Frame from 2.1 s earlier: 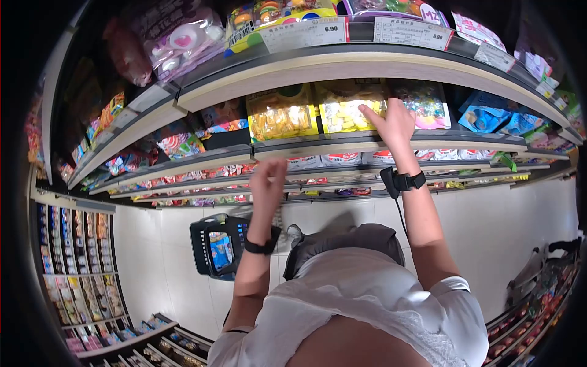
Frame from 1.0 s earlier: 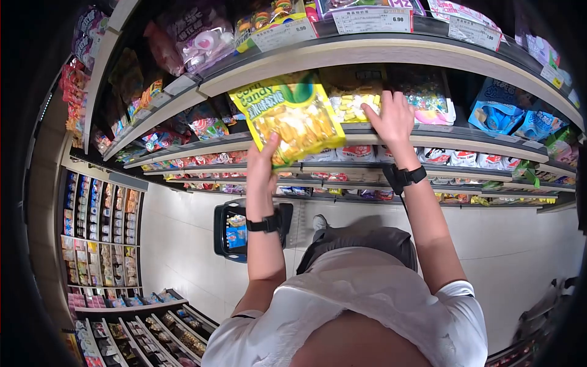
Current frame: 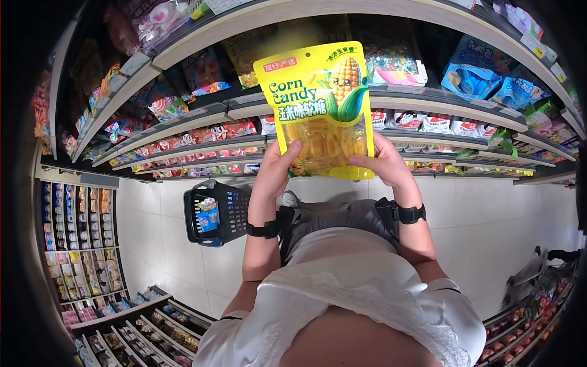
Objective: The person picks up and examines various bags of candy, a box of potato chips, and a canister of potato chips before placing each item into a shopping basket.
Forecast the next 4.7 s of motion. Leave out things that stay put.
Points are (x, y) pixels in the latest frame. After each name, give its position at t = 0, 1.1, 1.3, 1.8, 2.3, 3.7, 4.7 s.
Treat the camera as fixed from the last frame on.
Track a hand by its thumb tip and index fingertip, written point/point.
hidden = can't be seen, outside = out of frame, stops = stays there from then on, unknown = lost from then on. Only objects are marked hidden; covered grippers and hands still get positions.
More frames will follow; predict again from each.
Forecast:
yellow corn candy bag: (317, 110) (312, 119) (318, 117) (371, 129) (362, 134) (335, 114) (319, 105)
left hand: (297, 141)/(305, 131) (299, 157)/(299, 148) (306, 161)/(307, 152) (323, 144)/(324, 131) (321, 145)/(328, 146) (306, 145)/(311, 137) (297, 154)/(297, 139)
right hand: (350, 161)/(346, 135) (343, 155)/(337, 139) (353, 136)/(343, 127) (363, 137)/(340, 173) (355, 143)/(328, 168) (372, 139)/(360, 115) (358, 135)/(346, 109)

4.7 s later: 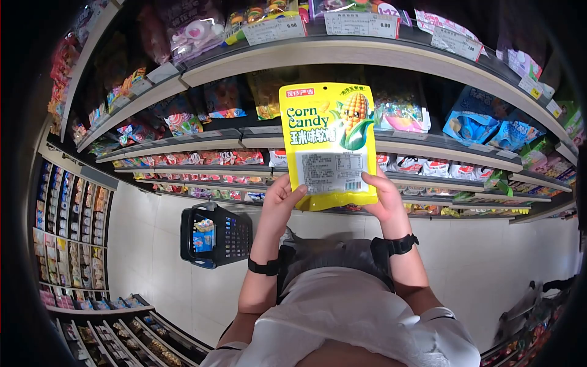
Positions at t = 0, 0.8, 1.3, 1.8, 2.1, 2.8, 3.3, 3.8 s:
yellow corn candy bag: (329, 145) (167, 215) (197, 226) (197, 224) (242, 220) stops
dark shopping basket: (216, 236) (216, 236) (216, 236) (216, 236) (229, 232) (252, 234) stops
left hand: (306, 188)/(306, 175) (178, 229)/(175, 230) (196, 235)/(188, 236) (206, 240)/(198, 239) (226, 238)/(220, 243) (259, 245)/(252, 250) stops
right hand: (363, 176)/(354, 151) (413, 140)/(413, 127) (409, 141)/(408, 131) (410, 142)/(410, 130) (410, 141)/(411, 129) (374, 113)/(381, 97) (348, 107)/(367, 106) (345, 113)/(367, 106)

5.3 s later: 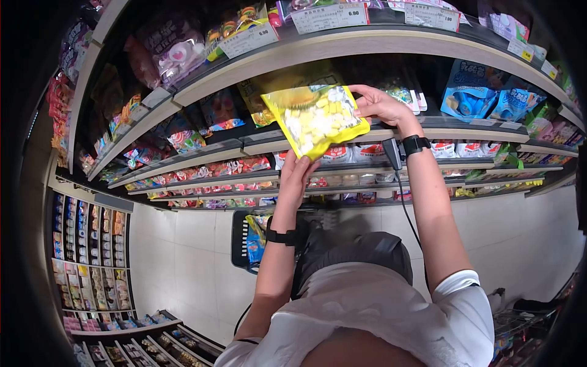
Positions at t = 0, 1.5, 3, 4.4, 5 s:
yellow durian candy bag: (314, 117) (271, 179) (274, 180) (273, 182) (256, 188)
left hand: (306, 155)/(308, 144) (308, 187)/(314, 203) (307, 187)/(312, 200) (302, 187)/(314, 201) (288, 188)/(299, 197)
right hand: (355, 111)/(342, 93) (351, 95)/(342, 93) stops

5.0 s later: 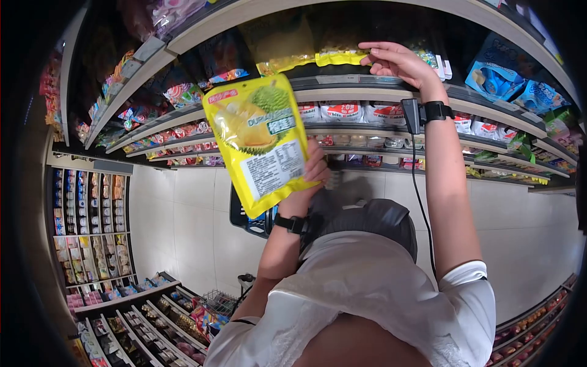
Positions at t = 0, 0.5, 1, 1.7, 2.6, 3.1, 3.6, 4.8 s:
yellow durian candy bag: (259, 143) (227, 185) (260, 183) stops
pink and blue candy bag: (425, 61) (425, 61) (425, 61) (406, 52) (384, 46) (364, 67) (350, 90) (404, 111)
dark shopping basket: (257, 216) (257, 216) (257, 216) (272, 196) (265, 203) (267, 200) (270, 196) (274, 197)
left hand: (295, 144)/(307, 155) (233, 199)/(238, 203) (279, 192)/(279, 202) (277, 197)/(273, 203) stops
right hand: (373, 49)/(361, 46) (371, 51)/(361, 48) (370, 64)/(371, 64) (422, 48)/(430, 43) (406, 45)/(413, 48) (392, 88)/(393, 65) (381, 127)/(380, 100) (386, 128)/(379, 157)

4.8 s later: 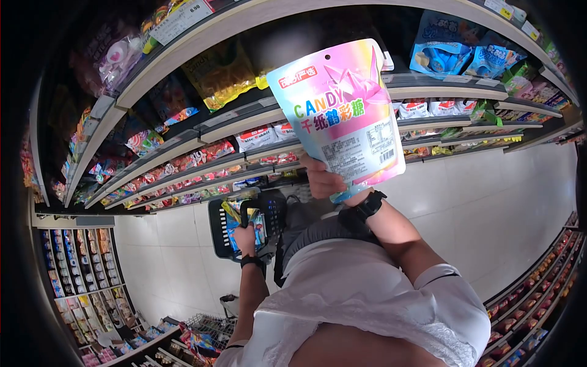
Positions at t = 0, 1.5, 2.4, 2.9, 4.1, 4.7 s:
pink and blue candy bag: (339, 119) (341, 121) (257, 206) (239, 217) (439, 208) (439, 208)
dark shopping basket: (246, 226) (247, 227) (242, 235) (242, 235) (272, 242) (248, 272)
left hand: (251, 222)/(246, 228) (252, 222)/(247, 227) (238, 206)/(245, 196) (239, 222)/(240, 228) (249, 220)/(246, 229) (250, 228)/(246, 233)
right hand: (330, 138)/(328, 168) (328, 139)/(326, 163) (286, 183)/(287, 187) (316, 164)/(312, 169) (376, 77)/(383, 75) (382, 251)/(386, 245)

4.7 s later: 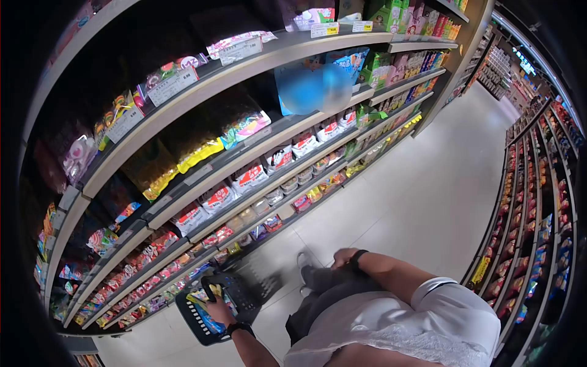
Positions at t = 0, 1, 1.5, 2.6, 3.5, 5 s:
blue candy bag with cartoon cow: (344, 75) (344, 75) (335, 73) (364, 103) (354, 79) (336, 76)
dark shopping basket: (218, 307) (326, 220) (350, 207) (337, 213) (344, 209) (344, 207)
left hand: (215, 295)/(214, 301) (296, 282)/(289, 288) (327, 269)/(322, 276) (306, 279)/(296, 284) (312, 275)/(304, 281) (314, 274)/(308, 280)
right hand: (334, 265)/(336, 260) (374, 168)/(368, 164) (347, 75)/(343, 70) (378, 102)/(370, 100) (364, 69)/(359, 67) (351, 68)/(349, 69)

